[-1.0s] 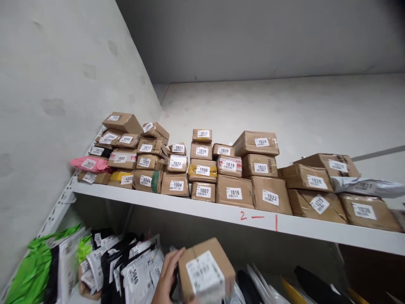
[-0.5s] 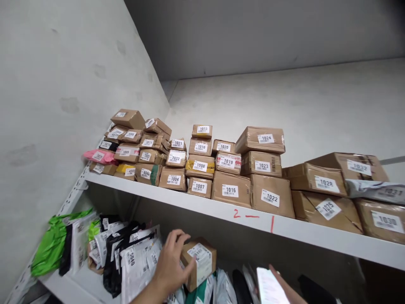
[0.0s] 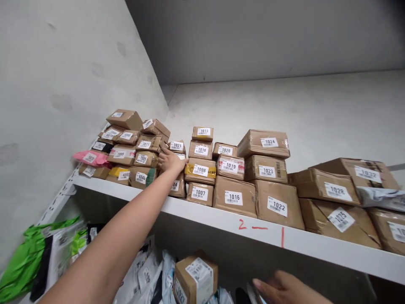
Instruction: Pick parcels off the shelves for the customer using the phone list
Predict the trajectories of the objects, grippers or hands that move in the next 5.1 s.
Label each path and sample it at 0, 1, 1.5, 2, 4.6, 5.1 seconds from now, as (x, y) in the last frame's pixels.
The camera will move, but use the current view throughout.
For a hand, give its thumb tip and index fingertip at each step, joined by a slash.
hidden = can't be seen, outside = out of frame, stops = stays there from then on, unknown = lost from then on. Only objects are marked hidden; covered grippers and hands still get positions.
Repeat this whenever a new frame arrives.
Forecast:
long cardboard box with shipping label: (177, 160) (160, 245) outside outside hidden hidden
flat brown parcel labelled 1021: (177, 147) (169, 163) (167, 163) (167, 163) hidden hidden
right hand: (252, 276)/(274, 300) (165, 169)/(178, 158) (268, 294)/outside outside unknown

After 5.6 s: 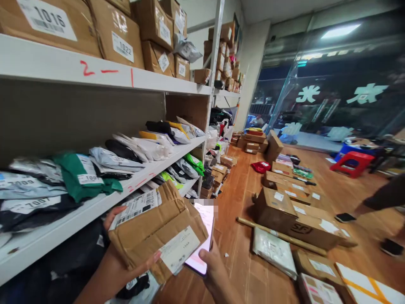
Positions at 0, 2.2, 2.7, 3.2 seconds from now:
small cardboard box labelled 1027: (180, 242) (340, 226) (343, 194) (345, 176)
long cardboard box with shipping label: (144, 224) (291, 207) (309, 181) (320, 165)
smartphone: (201, 236) (349, 222) (330, 192) (358, 209)
left hand: (155, 242)/(126, 207) (296, 237)/(284, 205) unknown
right hand: (199, 257)/(193, 220) (349, 233)/(318, 212) (355, 199)/(318, 190) (376, 211)/(357, 211)

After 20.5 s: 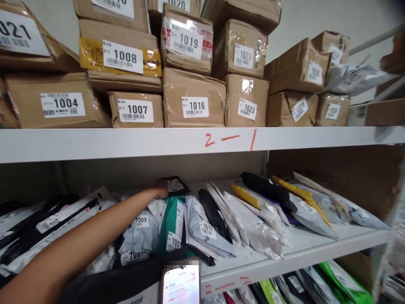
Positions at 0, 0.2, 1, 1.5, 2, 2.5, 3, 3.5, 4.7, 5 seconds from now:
small dark grey mailer: hidden hidden (153, 182) (152, 200) hidden hidden hidden hidden hidden hidden
teal green mailer labelled 1001: (173, 225) (173, 225) (176, 220) (179, 242) (179, 242) hidden hidden hidden hidden hidden

